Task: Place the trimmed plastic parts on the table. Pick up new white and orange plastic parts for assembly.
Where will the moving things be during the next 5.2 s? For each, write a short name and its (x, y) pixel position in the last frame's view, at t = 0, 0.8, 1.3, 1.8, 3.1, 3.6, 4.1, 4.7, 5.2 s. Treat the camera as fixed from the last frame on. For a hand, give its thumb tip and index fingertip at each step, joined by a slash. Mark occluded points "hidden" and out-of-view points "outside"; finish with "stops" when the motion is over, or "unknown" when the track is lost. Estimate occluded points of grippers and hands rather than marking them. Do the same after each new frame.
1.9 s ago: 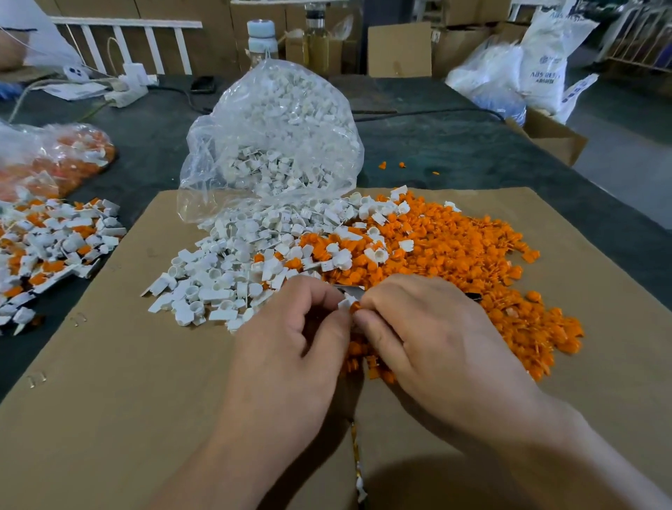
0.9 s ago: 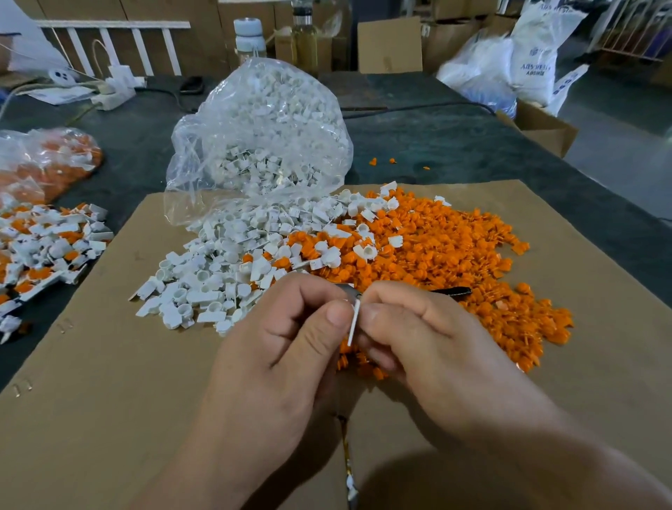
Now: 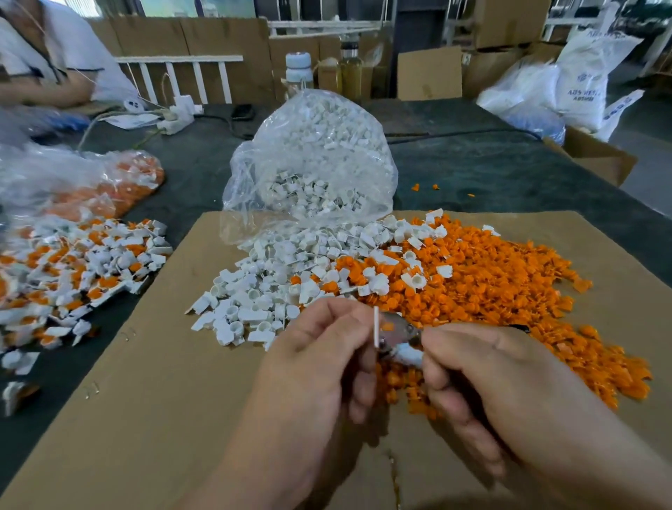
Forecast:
small white plastic part: hidden hidden hidden hidden (397, 345) (387, 346) (391, 337) (382, 334) (395, 345)
small orange plastic cap: hidden hidden hidden hidden (411, 332) (401, 347) (398, 344) (395, 340) (408, 358)
left hand: (379, 317)/(374, 336) (245, 320)/(248, 296) (283, 334)/(302, 305) (345, 312)/(364, 300) (408, 360)/(411, 316) (421, 375)/(405, 317) (400, 349)/(399, 303) (398, 346)/(395, 328) (423, 375)/(409, 341)
right hand: (413, 335)/(432, 397) (362, 407)/(357, 373) (387, 383)/(378, 376) (410, 338)/(391, 332) (410, 340)/(400, 328) (404, 351)/(389, 343) (401, 348)/(391, 349) (410, 344)/(388, 341) (411, 344)/(388, 339)

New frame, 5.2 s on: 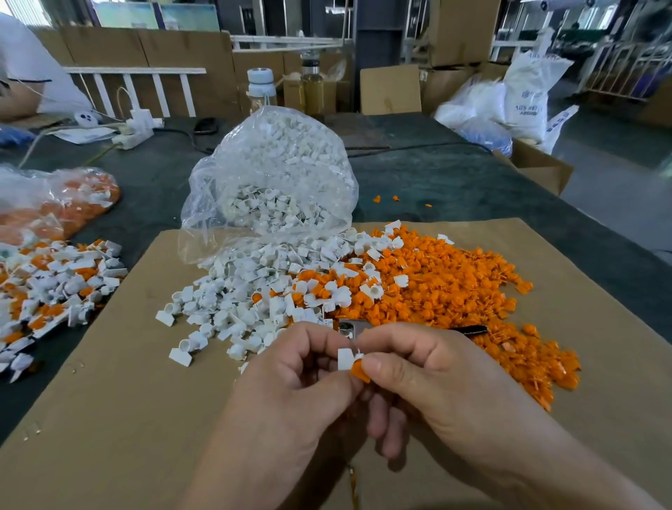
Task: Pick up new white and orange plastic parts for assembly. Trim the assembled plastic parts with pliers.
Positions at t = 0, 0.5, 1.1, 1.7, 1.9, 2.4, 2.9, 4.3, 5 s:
red-handled metal pliers: (355, 327) (355, 327) (355, 327) (385, 352) (385, 352) (379, 348) (375, 343) (380, 349) (382, 354)
small white plastic part: (346, 359) (348, 366) (348, 367) (313, 336) (311, 333) (312, 333) (305, 327) (298, 318) (305, 324)
small orange plastic cap: (360, 370) (364, 376) (363, 379) (326, 339) (325, 336) (325, 335) (319, 329) (312, 322) (319, 328)
left hand: (372, 387)/(361, 354) (366, 372)/(360, 360) (369, 387)/(360, 372) (323, 350)/(324, 340) (323, 347)/(325, 344) (322, 344)/(324, 342) (314, 339)/(318, 337) (307, 333)/(307, 329) (307, 335)/(315, 332)
right hand: (363, 357)/(341, 353) (365, 360)/(352, 371) (364, 359)/(366, 395) (384, 377)/(387, 310) (400, 383)/(391, 310) (394, 371)/(380, 308) (388, 363)/(372, 308) (419, 390)/(369, 327) (404, 394)/(371, 345)

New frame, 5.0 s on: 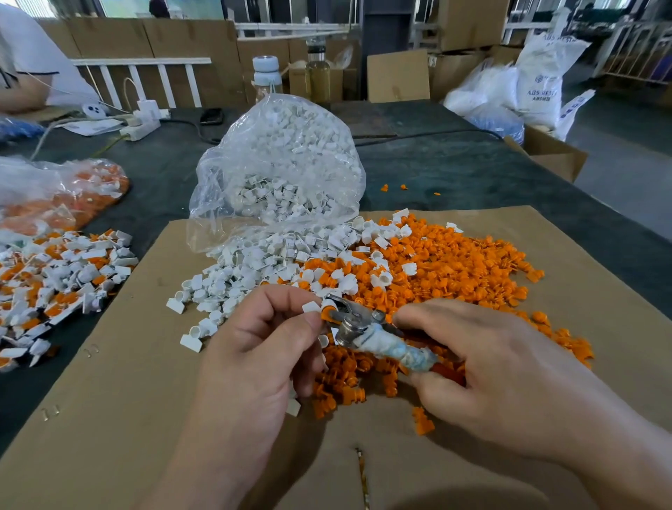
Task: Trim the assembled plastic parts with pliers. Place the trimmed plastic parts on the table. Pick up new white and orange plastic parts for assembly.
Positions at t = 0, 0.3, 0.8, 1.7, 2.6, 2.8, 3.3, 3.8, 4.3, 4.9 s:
small white plastic part: (314, 309) (332, 316) (330, 315) (335, 328) (381, 351) (365, 337) (371, 346) (189, 300) hidden hidden
small orange plastic cap: (328, 313) (347, 322) (345, 322) (346, 333) hidden hidden hidden hidden hidden hidden
left hand: (316, 320)/(324, 318) (333, 327)/(341, 324) (329, 325)/(340, 322) (335, 329)/(339, 330) (378, 344)/(378, 344) (360, 331)/(365, 351) (364, 332)/(363, 348) (215, 288)/(188, 261) (257, 354)/(227, 334) (320, 366)/(304, 354)
right hand: (413, 378)/(380, 331) (397, 364)/(399, 359) (392, 371)/(415, 377) (358, 357)/(375, 338) (379, 349)/(395, 396) (375, 345)/(376, 353) (377, 324)/(394, 382) (337, 384)/(356, 384) (349, 392)/(351, 364) (341, 382)/(340, 365)

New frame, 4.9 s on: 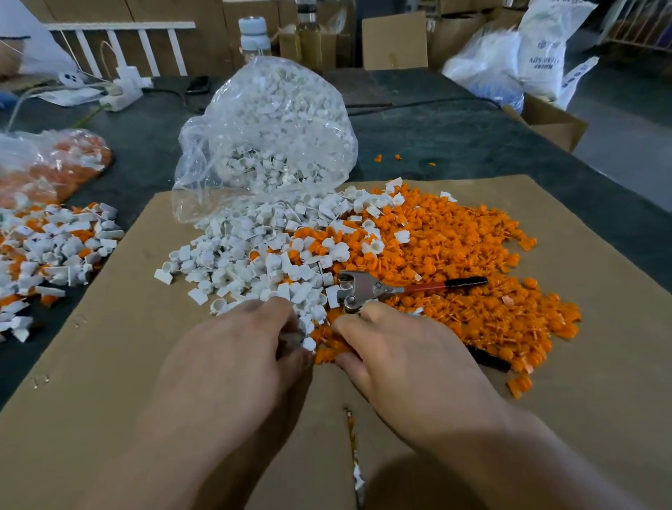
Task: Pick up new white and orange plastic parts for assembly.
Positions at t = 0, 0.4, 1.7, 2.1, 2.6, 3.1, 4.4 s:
small white plastic part: hidden hidden (325, 283) (327, 290) (336, 289) (334, 283) (341, 286)
small orange plastic cap: hidden hidden (365, 286) (358, 290) (359, 289) (367, 286) (354, 295)
left hand: (310, 333)/(294, 321) (316, 316)/(308, 315) (330, 301)/(332, 286) (366, 309)/(330, 286) (367, 317)/(346, 292) (359, 312)/(336, 276) (356, 295)/(352, 280)
right hand: (330, 347)/(330, 331) (334, 337)/(338, 337) (375, 278)/(353, 268) (364, 282)/(349, 283) (371, 285)/(353, 281) (372, 285)/(365, 302) (358, 300)/(354, 302)

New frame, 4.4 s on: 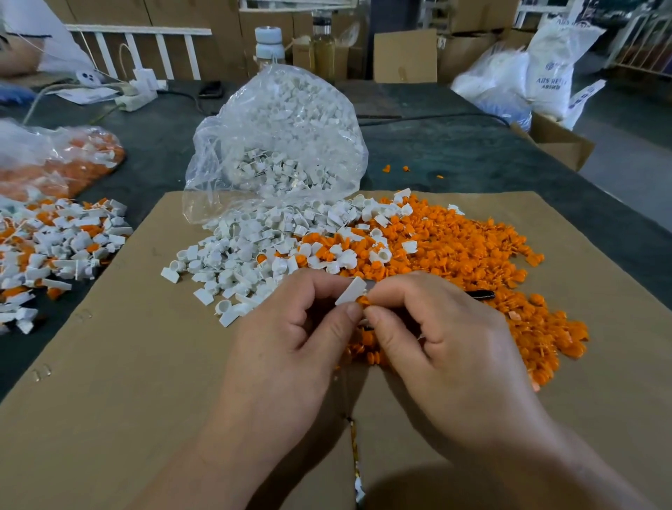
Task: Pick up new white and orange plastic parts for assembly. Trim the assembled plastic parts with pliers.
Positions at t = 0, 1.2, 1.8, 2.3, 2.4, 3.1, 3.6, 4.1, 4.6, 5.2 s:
red-handled metal pliers: (363, 283) (363, 283) (363, 283) (363, 283) (363, 283) (386, 310) (405, 284) (388, 313) (384, 316) (393, 320)
small white plastic part: (351, 292) (361, 305) (360, 304) (348, 298) (351, 301) (316, 286) (299, 272) (315, 279) (321, 282) (336, 288)
small orange plastic cap: (363, 302) (369, 320) (371, 319) (360, 308) (363, 310) (326, 292) (311, 281) (325, 292) (329, 298) hidden
left hand: (365, 303)/(362, 287) (363, 319)/(372, 305) (368, 311)/(370, 307) (346, 314)/(348, 330) (357, 313)/(352, 328) (313, 294)/(323, 297) (300, 284)/(307, 287) (306, 286)/(322, 291) (311, 286)/(325, 289) (324, 293)/(334, 291)
right hand: (367, 308)/(363, 309) (371, 313)/(349, 306) (376, 307)/(356, 320) (365, 320)/(356, 312) (368, 314)/(362, 318) (404, 339)/(390, 272) (401, 304)/(408, 296) (393, 337)/(384, 319) (394, 345)/(380, 307) (390, 340)/(385, 323)

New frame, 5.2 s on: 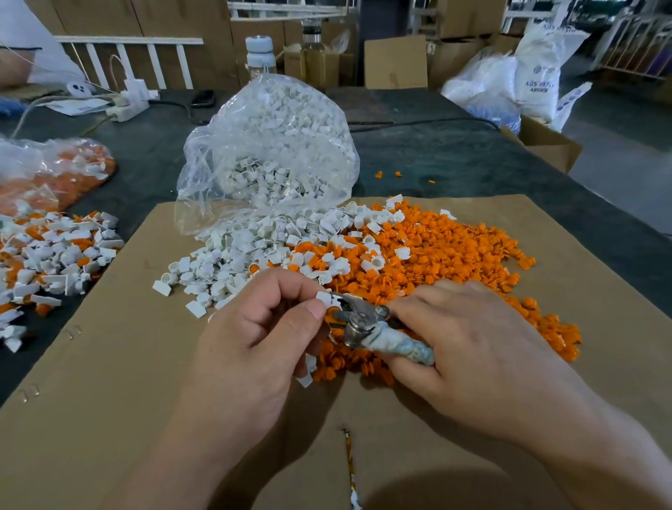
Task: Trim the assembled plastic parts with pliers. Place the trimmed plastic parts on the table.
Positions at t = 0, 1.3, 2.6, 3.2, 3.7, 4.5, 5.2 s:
red-handled metal pliers: (384, 330) (379, 336) (364, 303) stops
small white plastic part: (327, 300) (322, 298) (351, 317) (348, 313) (359, 322) (350, 318) (339, 311)
left hand: (314, 305)/(326, 302) (309, 301)/(322, 299) (347, 299)/(350, 330) (341, 306)/(341, 334) (356, 314)/(370, 313) (341, 310)/(356, 307) (354, 303)/(360, 324)
right hand: (383, 350)/(378, 332) (370, 355)/(399, 360) (349, 323)/(354, 360) (356, 318)/(367, 344) (364, 313)/(373, 358) (363, 315)/(346, 288) (360, 311)/(353, 309)

